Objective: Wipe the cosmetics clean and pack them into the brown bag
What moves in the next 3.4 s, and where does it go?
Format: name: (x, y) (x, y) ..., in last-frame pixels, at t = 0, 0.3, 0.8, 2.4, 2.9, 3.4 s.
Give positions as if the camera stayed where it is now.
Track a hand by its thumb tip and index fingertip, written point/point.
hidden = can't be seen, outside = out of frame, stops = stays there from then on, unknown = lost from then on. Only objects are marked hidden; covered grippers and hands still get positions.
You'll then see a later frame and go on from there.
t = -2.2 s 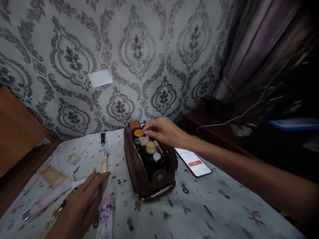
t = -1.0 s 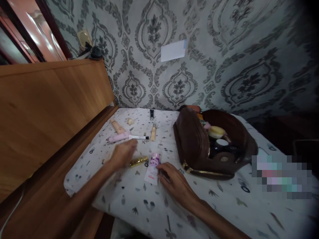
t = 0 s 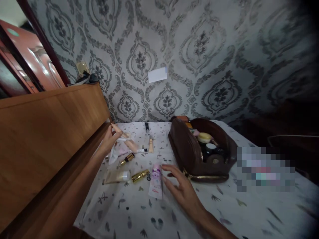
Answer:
peach cosmetic tube: (127, 139) (154, 168) (158, 187) (166, 184) (164, 167) (164, 167)
white cleaning wipe: (118, 150) (150, 183) (146, 169) (158, 160) (174, 199) (163, 182)
left hand: (121, 130)/(119, 124) (158, 161)/(147, 144) (149, 146)/(144, 156) (149, 145)/(154, 149) (180, 192)/(163, 165) (170, 173)/(163, 164)
right hand: (164, 177)/(159, 168) (157, 186)/(155, 167) (163, 186)/(153, 179) (171, 176)/(161, 175) (173, 172)/(161, 166) (180, 186)/(165, 174)

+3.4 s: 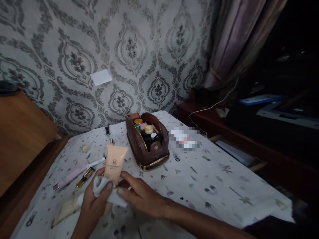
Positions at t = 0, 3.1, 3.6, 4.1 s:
peach cosmetic tube: (114, 171) (137, 115) (137, 112) (145, 106)
white cleaning wipe: (109, 191) hidden hidden (136, 144)
right hand: (116, 189)/(109, 180) (138, 113)/(139, 116) (139, 107)/(141, 111) (152, 101)/(154, 105)

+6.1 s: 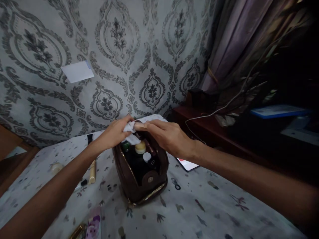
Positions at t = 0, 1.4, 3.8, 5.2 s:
peach cosmetic tube: (140, 126) (139, 133) (141, 138) (141, 138)
white cleaning wipe: (131, 133) (136, 155) (113, 238) hidden
left hand: (130, 130)/(136, 123) (126, 157)/(138, 155) (114, 221)/(113, 225) outside/(76, 231)
right hand: (150, 131)/(139, 128) (149, 145)/(136, 139) unknown

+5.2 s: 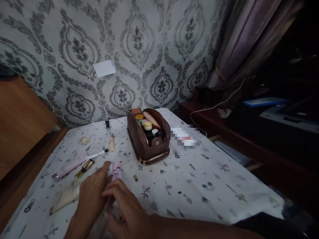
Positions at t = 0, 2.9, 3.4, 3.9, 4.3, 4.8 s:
white cleaning wipe: hidden hidden (132, 163) (132, 174) (128, 173) (129, 178)
small jar with yellow lid: (85, 141) hidden (140, 168) (142, 172) (140, 177) (141, 177)
right hand: (108, 219)/(99, 196) (140, 165)/(135, 169) (143, 159)/(139, 161) (140, 171)/(135, 169) (138, 178)/(134, 177) (140, 175)/(134, 172)

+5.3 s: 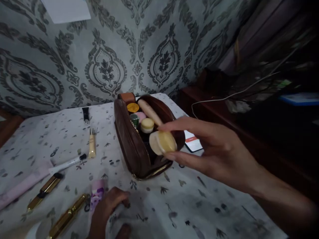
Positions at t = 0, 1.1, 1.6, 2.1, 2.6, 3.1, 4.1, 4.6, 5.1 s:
white cleaning wipe: (118, 219) (128, 214) (128, 212) (124, 213) (23, 190) (50, 189) outside outside (86, 236)
small jar with yellow lid: (162, 142) (152, 143) (153, 141) (149, 145) stops
small amber bottle with gold cap: (46, 190) (46, 190) (46, 190) (46, 190) (46, 190) hidden hidden (109, 196) (107, 198)
left hand: (125, 219)/(131, 197) (131, 217)/(137, 205) (134, 217)/(138, 200) (126, 211)/(133, 198) (28, 191)/(35, 183) (50, 191)/(50, 184) (72, 213)/(62, 235) (76, 211)/(85, 205) (79, 211)/(87, 208)
right hand: (166, 153)/(160, 133) (154, 144)/(151, 143) (154, 146)/(154, 142) (140, 210)/(140, 221) (105, 213)/(118, 221) (87, 226)/(101, 224) outside/(95, 215) outside/(105, 210) outside/(104, 214)

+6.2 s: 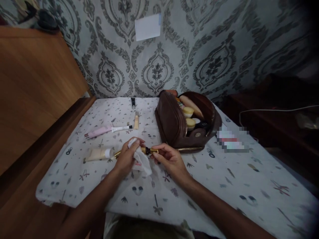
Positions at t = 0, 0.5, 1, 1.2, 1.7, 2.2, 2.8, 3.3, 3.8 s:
white cleaning wipe: (141, 158) (136, 155) (116, 150) (111, 148) (91, 151) (107, 155) (103, 154) (109, 146) (115, 137)
small amber bottle with gold cap: (149, 151) (146, 146) (123, 141) (120, 138) (126, 136) (131, 134) (137, 138) stops
beige tube with white cap: (98, 154) (98, 154) (98, 154) (98, 154) (98, 154) (101, 154) (105, 154) (110, 146) (117, 136)
left hand: (141, 139)/(143, 143) (140, 145)/(138, 142) (108, 136)/(114, 142) (106, 138)/(108, 140) (97, 144)/(98, 146) (105, 159)/(107, 149) (103, 156)/(105, 149) unknown
right hand: (153, 153)/(152, 149) (148, 144)/(150, 148) (124, 137)/(127, 141) (124, 137)/(127, 136) (131, 137)/(133, 134) (135, 134)/(136, 132) (144, 140)/(142, 137) (147, 141)/(146, 139) (146, 140)/(145, 137)

